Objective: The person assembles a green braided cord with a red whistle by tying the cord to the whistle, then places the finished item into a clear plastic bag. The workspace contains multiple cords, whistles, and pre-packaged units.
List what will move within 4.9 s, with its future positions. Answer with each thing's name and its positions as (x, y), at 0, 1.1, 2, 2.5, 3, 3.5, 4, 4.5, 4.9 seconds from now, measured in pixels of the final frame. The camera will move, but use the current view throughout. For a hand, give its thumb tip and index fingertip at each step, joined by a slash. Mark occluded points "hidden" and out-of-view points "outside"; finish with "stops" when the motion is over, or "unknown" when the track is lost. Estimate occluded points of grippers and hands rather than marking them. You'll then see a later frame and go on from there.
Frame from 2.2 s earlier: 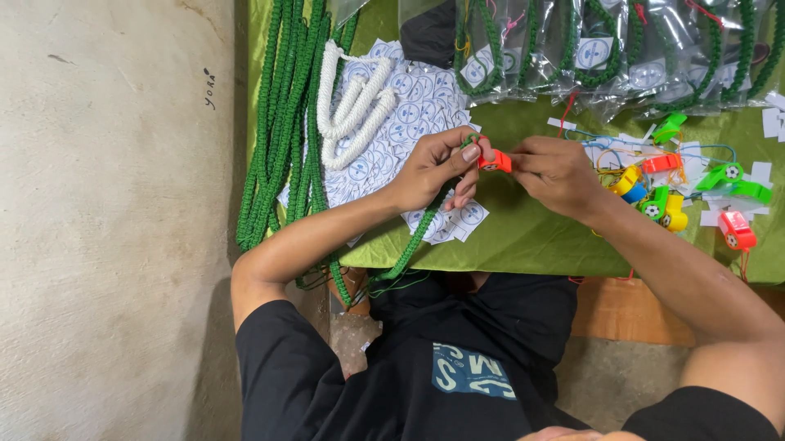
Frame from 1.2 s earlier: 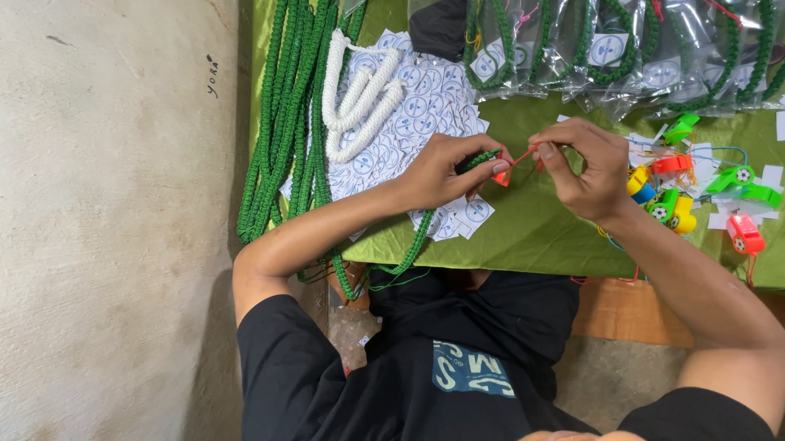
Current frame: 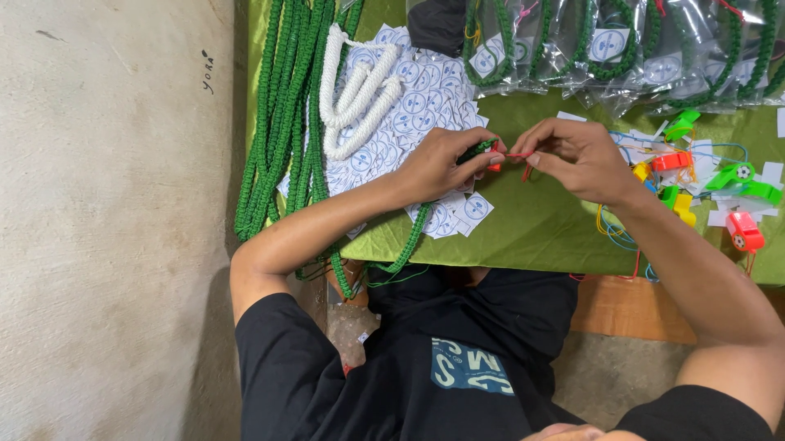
green braided cord: (415, 238) (415, 237) (419, 242) (421, 243) (428, 245) (430, 244) (434, 245) stops
red whistle: (495, 160) (498, 158) (502, 187) (508, 188) (507, 177) (504, 173) (502, 167) (508, 177) (508, 181)
left hand: (496, 154)/(498, 150) (498, 162)/(501, 150) (501, 167)/(511, 172) (506, 171)/(510, 172) (501, 167)/(505, 161) (497, 160)/(502, 151) (496, 155)/(497, 145) (499, 158)/(500, 153) (500, 163)/(502, 157)
right hand: (529, 156)/(523, 153) (525, 171)/(515, 179) (520, 161)/(516, 155) (517, 159)/(517, 163) (518, 156)/(517, 159) (515, 157)/(511, 159) (509, 160)/(509, 162) (518, 154)/(516, 153) (517, 159)/(513, 158)

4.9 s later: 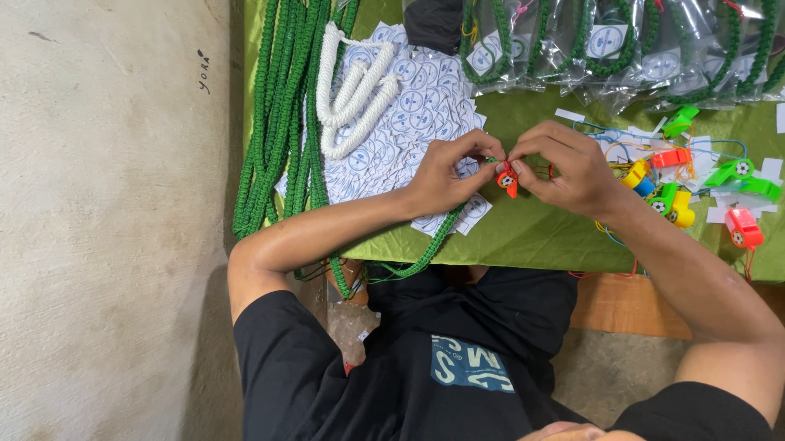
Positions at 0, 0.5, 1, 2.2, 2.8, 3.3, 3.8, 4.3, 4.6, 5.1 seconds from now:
green braided cord: (435, 244) (438, 244) (439, 243) (446, 247) (449, 233) (470, 128) (445, 47) (421, 62) (423, 84) (454, 93)
red whistle: (507, 180) (506, 192) (503, 196) (511, 209) (532, 175) (616, 131) (582, 153) (509, 209) (504, 211) (522, 196)
left hand: (499, 161)/(501, 156) (505, 171)/(505, 162) (508, 175)/(505, 164) (513, 197)/(507, 160) (504, 184)/(508, 147) (477, 138)/(483, 124) (428, 68)/(444, 51) (393, 59)/(427, 40) (395, 58)/(426, 39) (441, 72)/(409, 23)
right hand: (516, 157)/(512, 157) (516, 162)/(516, 162) (515, 160)/(514, 163) (530, 143)/(527, 149) (562, 121)/(560, 117) (691, 79)/(687, 72) (648, 80)/(632, 83) (477, 178)/(469, 170) (469, 188)/(466, 191) (506, 148)/(487, 157)

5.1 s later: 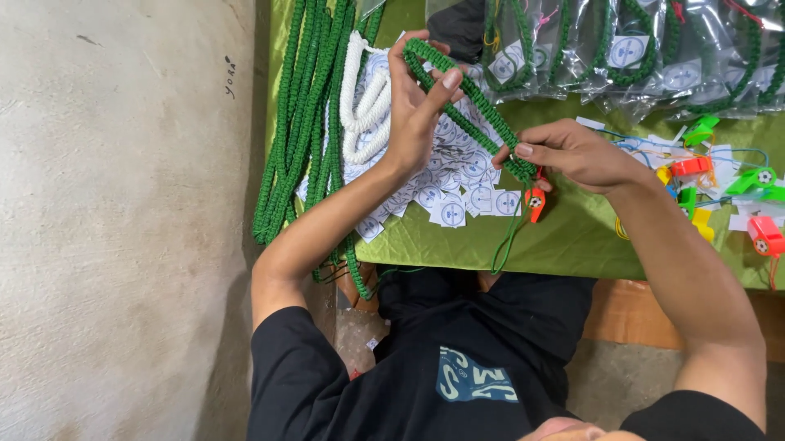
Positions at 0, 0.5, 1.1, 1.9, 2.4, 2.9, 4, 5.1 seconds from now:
green braided cord: (469, 100) (464, 114) (465, 100) (478, 135) (472, 137) (473, 140) (472, 150) (471, 143)
red whistle: (535, 202) (534, 203) (549, 184) (562, 201) stops
clear plastic bag: hidden hidden hidden hidden hidden (411, 18) (509, 108) (476, 57)
left hand: (457, 80)/(426, 32) (450, 91)/(421, 60) (461, 76)/(433, 37) (405, 0)/outside unknown
right hand: (519, 155)/(500, 164) (509, 165)/(517, 190) (520, 146)/(512, 118) (516, 149)/(553, 135) (521, 123)/(536, 129) (528, 116)/(535, 101) (527, 136)/(529, 131) (530, 118)/(517, 134)

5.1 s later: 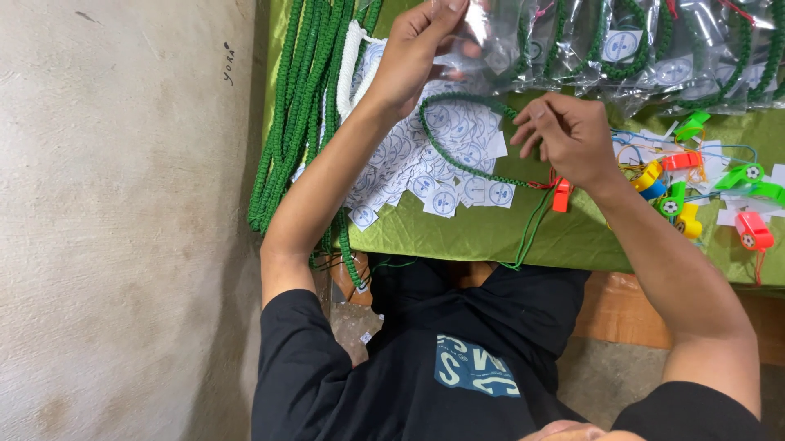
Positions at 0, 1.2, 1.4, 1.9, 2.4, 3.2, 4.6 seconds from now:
green braided cord: (472, 132) (489, 109) (528, 79) (583, 37) (576, 52) (570, 69) (558, 102)
red whistle: (562, 195) (568, 179) (591, 160) (676, 98) hidden hidden (627, 85)
clear plastic bag: (481, 43) (454, 65) (465, 75) (478, 93) (477, 103) (482, 109) (494, 187)
left hand: (458, 7)/(475, 20) (455, 18)/(461, 23) (471, 39)/(470, 32) (489, 87)/(490, 65) (489, 105)/(492, 84) (495, 100)/(492, 87) (531, 155)/(554, 100)
right hand: (532, 107)/(519, 124) (537, 138)/(534, 120) (571, 116)/(566, 65) (664, 47)/(651, 14) (660, 44)/(641, 16) (651, 41)/(626, 31) (652, 39)/(649, 17)

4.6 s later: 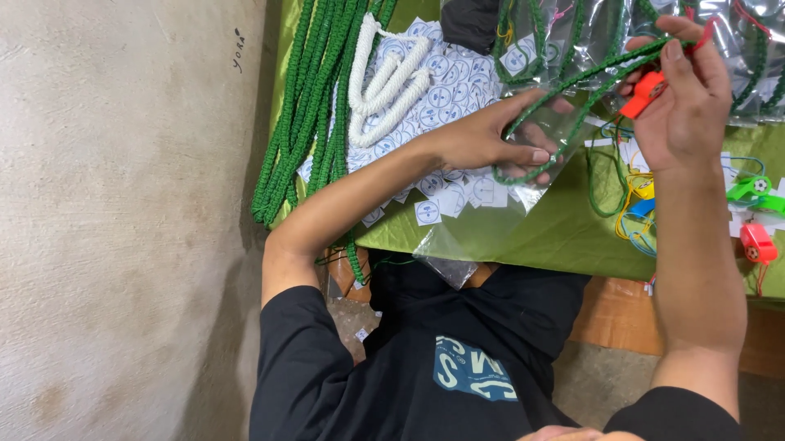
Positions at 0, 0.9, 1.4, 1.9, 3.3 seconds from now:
green braided cord: (570, 108) (524, 167) (521, 170) (516, 172) (500, 219)
red whistle: (644, 93) (591, 90) (578, 98) (567, 103) (552, 179)
left hand: (543, 159)/(568, 106) (547, 169)/(563, 113) (547, 159)/(561, 105) (544, 152)/(552, 105) (544, 166)/(547, 106)
right hand: (670, 48)/(668, 26) (590, 101)/(594, 68) (570, 100)/(575, 71) (578, 97)/(568, 79) (564, 137)/(560, 146)

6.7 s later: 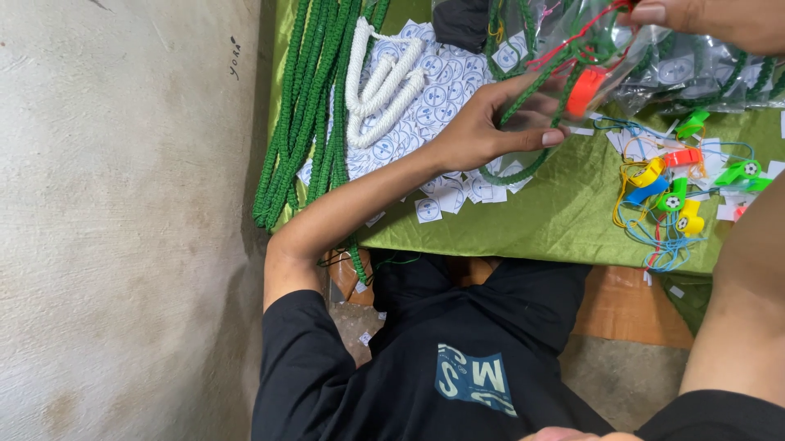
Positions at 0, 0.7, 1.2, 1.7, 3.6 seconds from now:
green braided cord: (540, 104) (539, 119) (535, 125) (535, 121) (540, 91)
red whistle: (585, 89) (574, 130) (573, 123) (574, 121) (601, 67)
clear plastic bag: (558, 86) (557, 110) (564, 103) (568, 90) (558, 78)
left hand: (552, 143)/(567, 90) (553, 156)/(563, 125) (551, 152)/(563, 122) (551, 152)/(557, 131) (545, 148)/(557, 99)
right hand: (663, 20)/(618, 23) (579, 123)/(580, 115) (667, 24)/(590, 17) (653, 39)/(636, 31) (604, 31)/(606, 30)

